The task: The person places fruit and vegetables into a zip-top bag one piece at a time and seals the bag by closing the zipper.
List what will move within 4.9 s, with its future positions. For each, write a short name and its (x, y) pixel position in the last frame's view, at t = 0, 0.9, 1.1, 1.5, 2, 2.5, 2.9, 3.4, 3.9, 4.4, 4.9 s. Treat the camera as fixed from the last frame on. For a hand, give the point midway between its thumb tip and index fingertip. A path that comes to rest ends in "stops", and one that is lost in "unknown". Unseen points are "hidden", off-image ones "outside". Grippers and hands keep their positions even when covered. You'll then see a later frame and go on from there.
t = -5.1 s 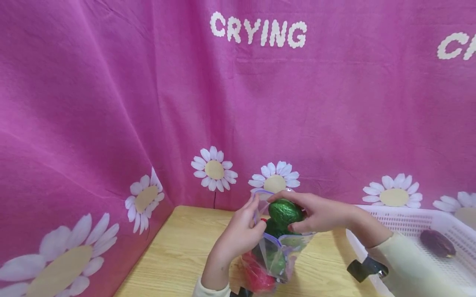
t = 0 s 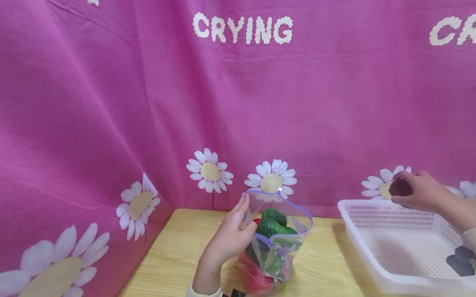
clear zip-top bag with purple zipper: (274, 243) (269, 245) (268, 244) (268, 244) (268, 245) (266, 243) (268, 239) (275, 245) (281, 245) (288, 246) (288, 249)
dark purple avocado: (401, 188) (285, 209) (286, 217) (283, 216) (283, 216) (266, 212) (264, 205) (259, 218) (276, 230) (287, 235) (284, 243)
left hand: (256, 204) (256, 203) (255, 203) (254, 203) (252, 203) (251, 200) (250, 197) (239, 194) (244, 196) (245, 201) (251, 206)
right hand: (391, 190) (279, 206) (280, 206) (294, 210) (290, 221) (272, 229) (286, 222) (307, 241) (325, 221) (334, 211) (327, 210)

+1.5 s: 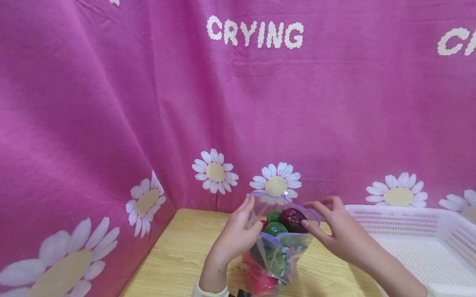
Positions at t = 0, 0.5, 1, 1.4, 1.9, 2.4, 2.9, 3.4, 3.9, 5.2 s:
clear zip-top bag with purple zipper: (275, 246) (275, 247) (273, 245) (275, 241) (282, 246) (288, 247) (294, 249) (295, 251) (289, 263) (290, 255)
dark purple avocado: (295, 219) (295, 219) (275, 213) (273, 206) (268, 218) (284, 231) (294, 237) (293, 244) hidden (290, 239)
left hand: (261, 204) (260, 204) (258, 201) (258, 198) (246, 195) (250, 197) (252, 202) (258, 207) (259, 210) (251, 203)
right hand: (301, 213) (298, 223) (279, 231) (293, 224) (315, 243) (332, 224) (341, 215) (335, 213) (263, 211) (313, 215)

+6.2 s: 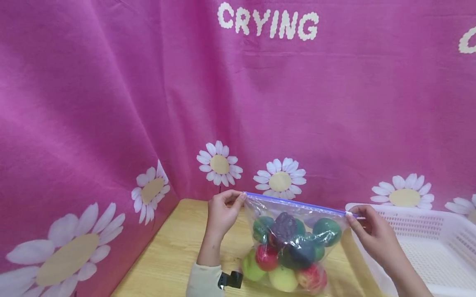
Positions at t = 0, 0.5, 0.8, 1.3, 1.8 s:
clear zip-top bag with purple zipper: (290, 246) (291, 241) (289, 238) (283, 232) (293, 237)
dark purple avocado: (284, 228) (279, 221) (279, 217) hidden hidden
left hand: (249, 193) (249, 194) (261, 216) (263, 222) (275, 224)
right hand: (344, 212) (320, 223) (320, 222) (311, 236) (318, 243)

